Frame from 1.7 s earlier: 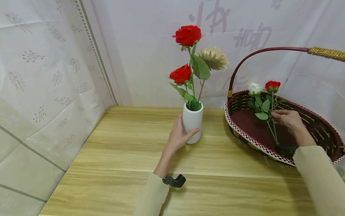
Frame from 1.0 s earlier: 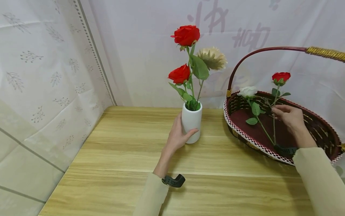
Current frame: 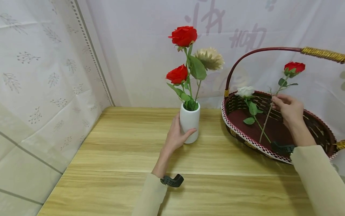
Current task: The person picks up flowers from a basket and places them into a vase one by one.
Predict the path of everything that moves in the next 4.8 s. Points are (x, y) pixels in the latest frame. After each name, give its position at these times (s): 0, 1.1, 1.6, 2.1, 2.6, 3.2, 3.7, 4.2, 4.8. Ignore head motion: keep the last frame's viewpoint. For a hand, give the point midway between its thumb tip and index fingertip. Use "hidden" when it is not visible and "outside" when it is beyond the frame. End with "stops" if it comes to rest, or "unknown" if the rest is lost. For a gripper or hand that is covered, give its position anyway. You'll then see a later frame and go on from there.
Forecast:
red rose with stem: (281, 86) (283, 74) (272, 77) (260, 80) (251, 80) (246, 70) (250, 57) (255, 50) (247, 52)
right hand: (271, 96) (269, 84) (256, 88) (245, 92) (237, 93) (231, 85) (233, 69) (236, 61) (227, 63)

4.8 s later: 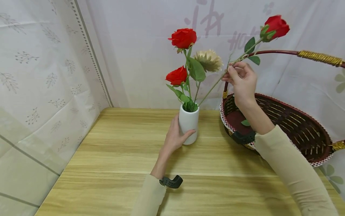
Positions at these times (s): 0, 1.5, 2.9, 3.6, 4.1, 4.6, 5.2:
red rose with stem: (246, 54) (230, 72) (222, 79) (216, 81) stops
right hand: (226, 65) (212, 83) (203, 93) (199, 96) (198, 96) (199, 96) (201, 100)

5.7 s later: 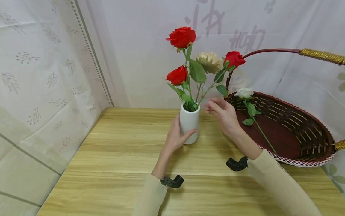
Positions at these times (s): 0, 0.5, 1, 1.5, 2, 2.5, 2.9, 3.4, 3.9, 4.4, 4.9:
right hand: (206, 102) (216, 103) (232, 97) (247, 94) (254, 94) (258, 99) (257, 106) (256, 114) (255, 118) (252, 119) (251, 121)

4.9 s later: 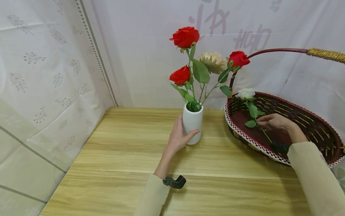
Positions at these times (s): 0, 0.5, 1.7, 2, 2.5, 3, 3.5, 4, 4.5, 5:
white rose with stem: (252, 112) (254, 109) (272, 88) (273, 88) (267, 85) (262, 87) (255, 90) (248, 94) (245, 91) (257, 81)
right hand: (256, 122) (256, 120) (267, 97) (268, 92) (262, 90) (255, 93) (248, 97) (242, 101) (240, 99) (247, 88)

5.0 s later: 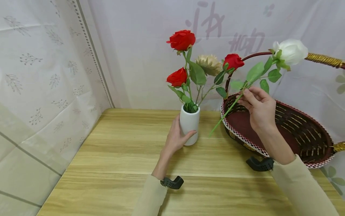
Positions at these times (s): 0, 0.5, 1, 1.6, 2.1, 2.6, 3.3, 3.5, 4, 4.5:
white rose with stem: (251, 83) (256, 72) (255, 67) (246, 67) (234, 77) (225, 84) (221, 88) (220, 89) (215, 91) (215, 91)
right hand: (242, 90) (246, 79) (245, 71) (235, 70) (223, 81) (216, 88) (210, 93) (208, 95) (202, 98) (202, 99)

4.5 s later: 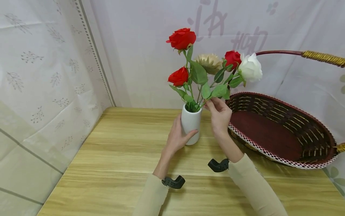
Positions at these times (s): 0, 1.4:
right hand: (203, 98) (207, 108)

